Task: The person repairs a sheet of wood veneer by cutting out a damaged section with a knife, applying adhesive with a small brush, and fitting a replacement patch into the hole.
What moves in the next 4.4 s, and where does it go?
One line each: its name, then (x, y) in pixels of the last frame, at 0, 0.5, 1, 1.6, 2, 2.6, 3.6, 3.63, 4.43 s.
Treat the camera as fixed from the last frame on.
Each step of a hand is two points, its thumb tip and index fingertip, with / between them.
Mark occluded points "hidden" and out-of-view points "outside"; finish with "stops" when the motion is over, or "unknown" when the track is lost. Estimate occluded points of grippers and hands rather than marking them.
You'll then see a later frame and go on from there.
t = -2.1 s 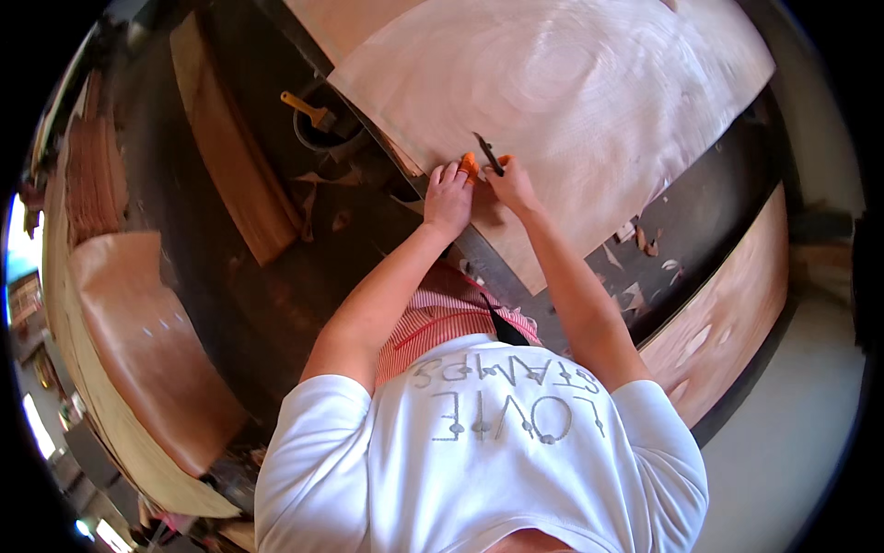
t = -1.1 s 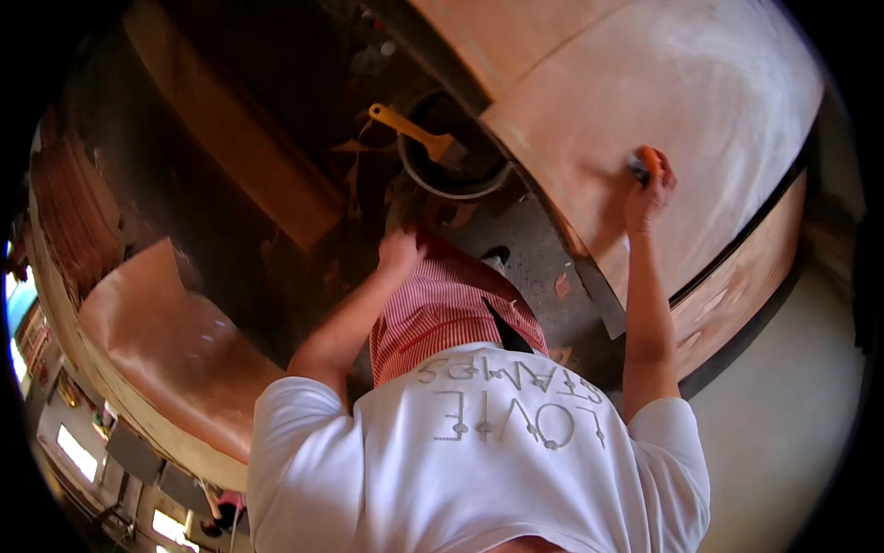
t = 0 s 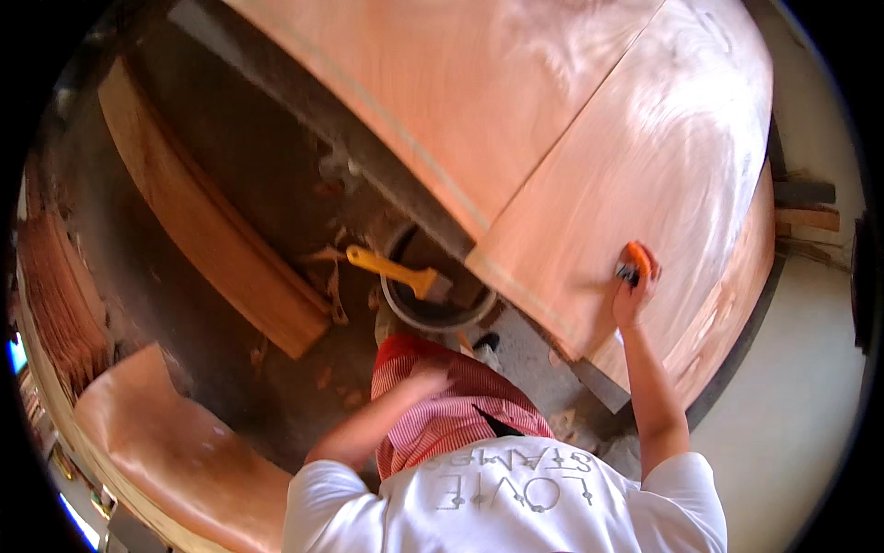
black knife: (628, 272) (624, 279) (616, 283) (603, 311) (605, 326) (542, 307) (614, 400) (614, 401) (662, 429)
long black rod: outside outside (657, 1) (806, 164) (775, 86) (694, 174) (603, 413) (605, 413) hidden
large patched veneer sheet: (642, 180) (642, 180) (642, 180) (642, 180) (642, 180) (679, 195) (693, 226) (697, 226) (756, 251)
left hand: (460, 378)/(447, 370) outside (363, 129)/(358, 107) (494, 326)/(480, 355) (455, 316)/(429, 329) (495, 373)/(481, 361) (569, 389)/(557, 389) (573, 393)/(561, 392) (559, 430)/(551, 414)
right hand: (634, 270)/(636, 248) (633, 269)/(638, 247) (616, 276)/(628, 252) (606, 309)/(613, 294) (607, 329)/(620, 309) (496, 306)/(487, 284) (623, 389)/(621, 377) (623, 390)/(620, 378) (669, 417)/(663, 420)

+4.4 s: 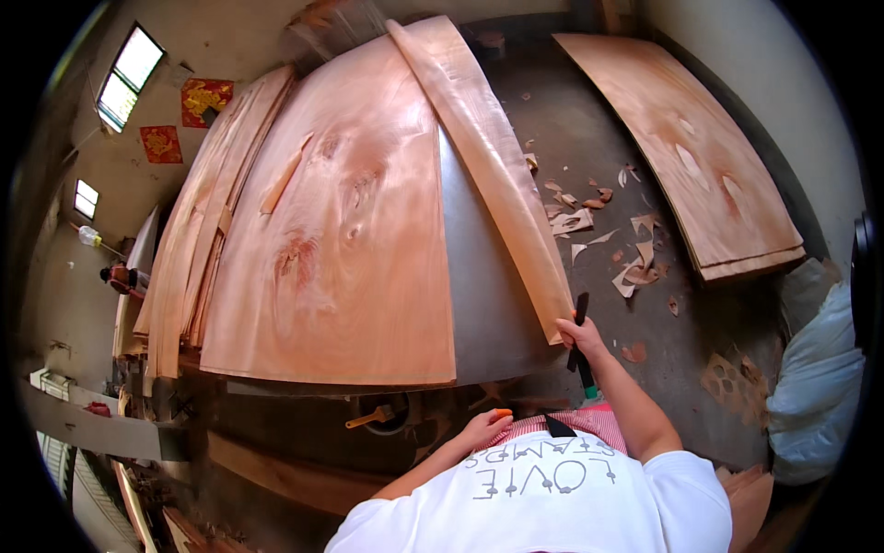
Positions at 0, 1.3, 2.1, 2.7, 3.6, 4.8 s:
black knife: (577, 329) (806, 227) (828, 232) (813, 205) (801, 219) (786, 242)
long black rod: hidden (813, 252) (834, 249) (822, 227) (810, 240) (793, 260)
large patched veneer sheet: (490, 166) (710, 148) (769, 151) (755, 137) (739, 188) (742, 217)
left hand: (510, 419)/(510, 414) (673, 268)/(674, 286) (738, 243)/(738, 243) (739, 223)/(742, 226) (728, 256)/(727, 260) (719, 276)/(717, 282)
right hand: (558, 320)/(564, 326) (799, 227)/(800, 229) (823, 228)/(824, 230) (810, 207)/(810, 208) (798, 221)/(801, 219) (783, 244)/(786, 242)

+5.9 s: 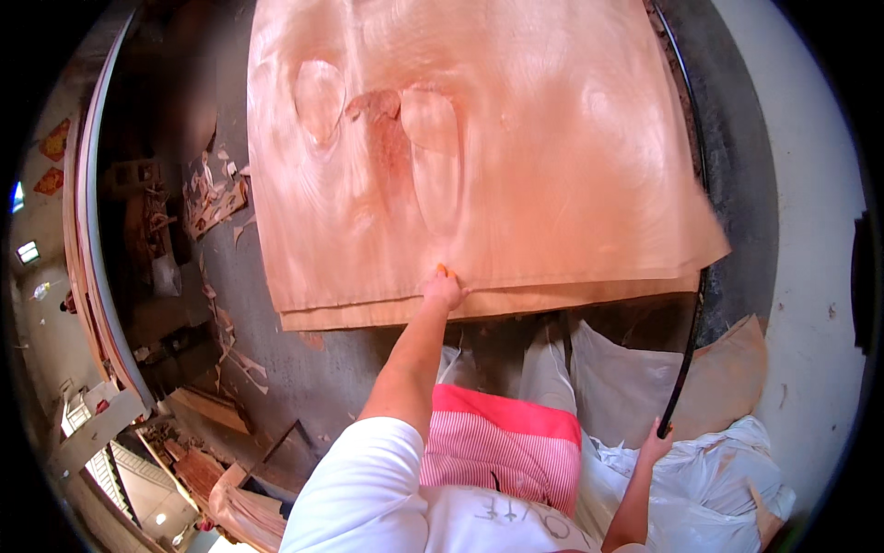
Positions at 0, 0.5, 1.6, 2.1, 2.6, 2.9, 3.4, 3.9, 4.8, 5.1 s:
black knife: hidden hidden hidden hidden hidden hidden hidden hidden (139, 405) (157, 390)
long black rod: (702, 180) (634, 114) (457, 287) (436, 344) (441, 335) (337, 332) (356, 392) (270, 297) (147, 229) (130, 233)
large patched veneer sheet: (470, 138) (390, 66) (455, 22) stops
small leaf-shaped veneer chip: hidden hidden (163, 137) (163, 137) (161, 148) (87, 236) (271, 44) stops
left hand: (470, 291)/(452, 276) (429, 344)/(425, 327) (461, 456)/(469, 462) (467, 502)/(472, 506) (465, 491)/(470, 494) (390, 496)/(403, 502) (439, 545)/(444, 552) (286, 523)/(293, 511) (206, 443)/(208, 433) (197, 430)/(201, 424)
right hand: (658, 418)/(662, 426) (593, 464)/(600, 470) unknown

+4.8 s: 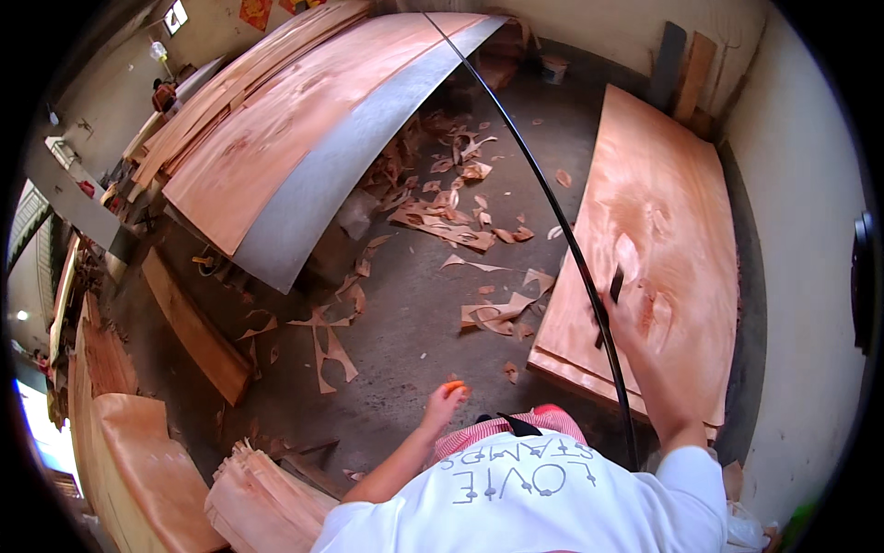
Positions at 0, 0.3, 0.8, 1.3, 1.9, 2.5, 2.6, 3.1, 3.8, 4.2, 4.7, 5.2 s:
black knife: (609, 304) (551, 307) (467, 195) (407, 166) (379, 170) (397, 166) (399, 168) (325, 189) (370, 206) (422, 183) (470, 152) (468, 102)
long black rod: (559, 214) (482, 167) (412, 101) (352, 81) (346, 94) (372, 101) (373, 100) (319, 114) (307, 146) stops
large veneer sheet with knot holes: (297, 124) (297, 124) (297, 124) (297, 124) (279, 156) (304, 178) (300, 178) (309, 171) stops
left hand: (461, 391)/(462, 385) (402, 371)/(406, 369) (336, 277)/(340, 278) (248, 241)/(235, 244) (208, 241)/(211, 245) (286, 271)/(288, 279) (296, 275)/(298, 286) (296, 203)/(309, 211) (290, 204)/(280, 197) (352, 182)/(349, 184) (399, 144)/(396, 148) (423, 104)/(425, 110)
right hand: (606, 296)/(590, 306) (551, 285)/(534, 303) (464, 183)/(453, 194) (406, 151)/(400, 162) (378, 158)/(372, 169) (396, 158)/(391, 167) (397, 161)/(391, 170) (321, 190)/(319, 194) (369, 209)/(368, 213) (420, 186)/(418, 188) (466, 153)/(465, 158) (464, 101)/(464, 105)

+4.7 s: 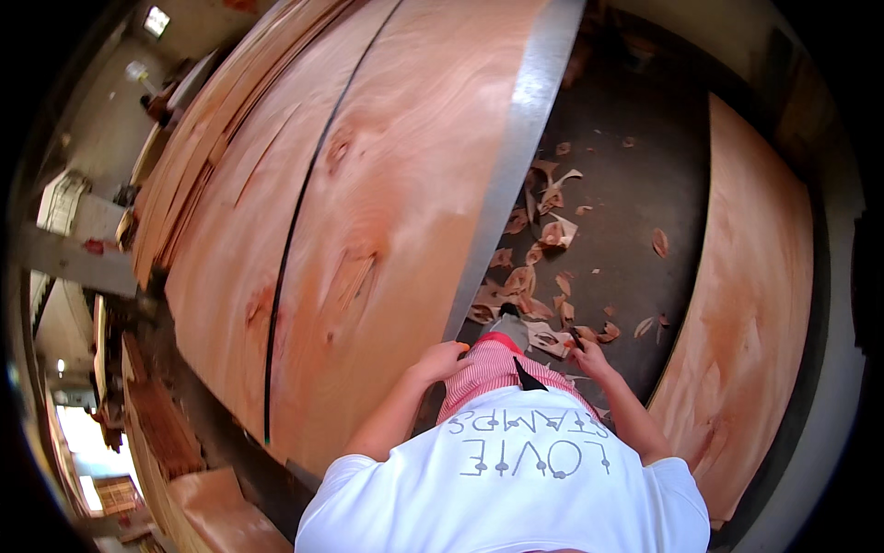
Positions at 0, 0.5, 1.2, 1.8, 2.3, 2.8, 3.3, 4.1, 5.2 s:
black knife: (577, 341) (581, 221) (530, 92) (519, 51) (579, 88) (585, 73) (526, 99) (448, 95) (296, 135)
large veneer sheet with knot holes: (352, 221) (352, 221) (411, 83) (413, 89) (426, 135) (416, 185) (385, 221) stops
veneer offcut with leaf-shaped cutout: (265, 155) (265, 155) (265, 155) (265, 155) (265, 155) (265, 155) (265, 155) (265, 155) (293, 160)
left hand: (474, 361)/(468, 349) (507, 229)/(509, 233) (447, 215)/(472, 206) (462, 195)/(473, 191) (489, 240)/(490, 244) (526, 222)/(537, 223) (477, 244)/(449, 262) (357, 272)/(341, 293) (353, 289)/(333, 305)
right hand: (572, 348)/(568, 348) (577, 225)/(574, 226) (526, 99)/(521, 100) (513, 58)/(506, 56) (564, 85)/(561, 89) (582, 81)/(579, 85) (529, 100)/(525, 107) (453, 103)/(450, 111) (291, 137)/(286, 143)

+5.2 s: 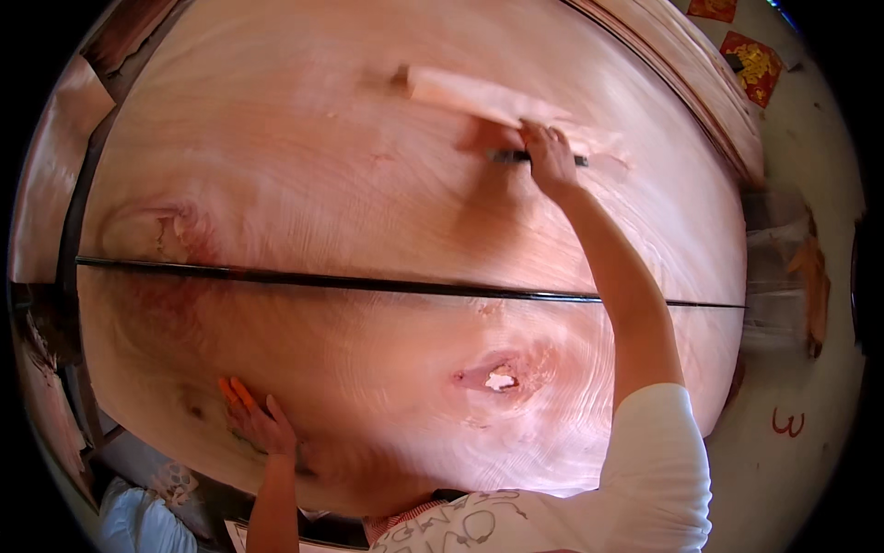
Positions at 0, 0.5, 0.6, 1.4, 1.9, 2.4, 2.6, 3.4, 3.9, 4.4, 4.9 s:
black knife: (536, 158) (523, 476) (498, 521) (462, 477) (477, 468) (442, 447) (421, 434) (409, 438) (410, 443) (413, 444) (413, 451)
veneer offcut with leaf-shaped cutout: (497, 105) (470, 361) (444, 406) (436, 418) (421, 446) (385, 443) (390, 409) (303, 306) (300, 311) (302, 314) (281, 321)
left hand: (266, 398)/(234, 381) (265, 381)/(232, 366) (267, 374)/(238, 357) (325, 423)/(316, 404) (339, 472)/(320, 452) (274, 448)/(267, 437) (300, 437)/(292, 415) (263, 360)/(276, 349) (219, 360)/(228, 371) (192, 365)/(171, 363) (257, 397)/(258, 378)
right hand: (532, 148)/(521, 135) (516, 469)/(503, 448) (493, 513)/(481, 497) (463, 470)/(455, 459) (473, 470)/(468, 461) (450, 453)/(443, 442) (420, 433)/(405, 425) (390, 423)/(380, 411) (393, 434)/(388, 428) (395, 436)/(389, 425) (398, 434)/(388, 419)

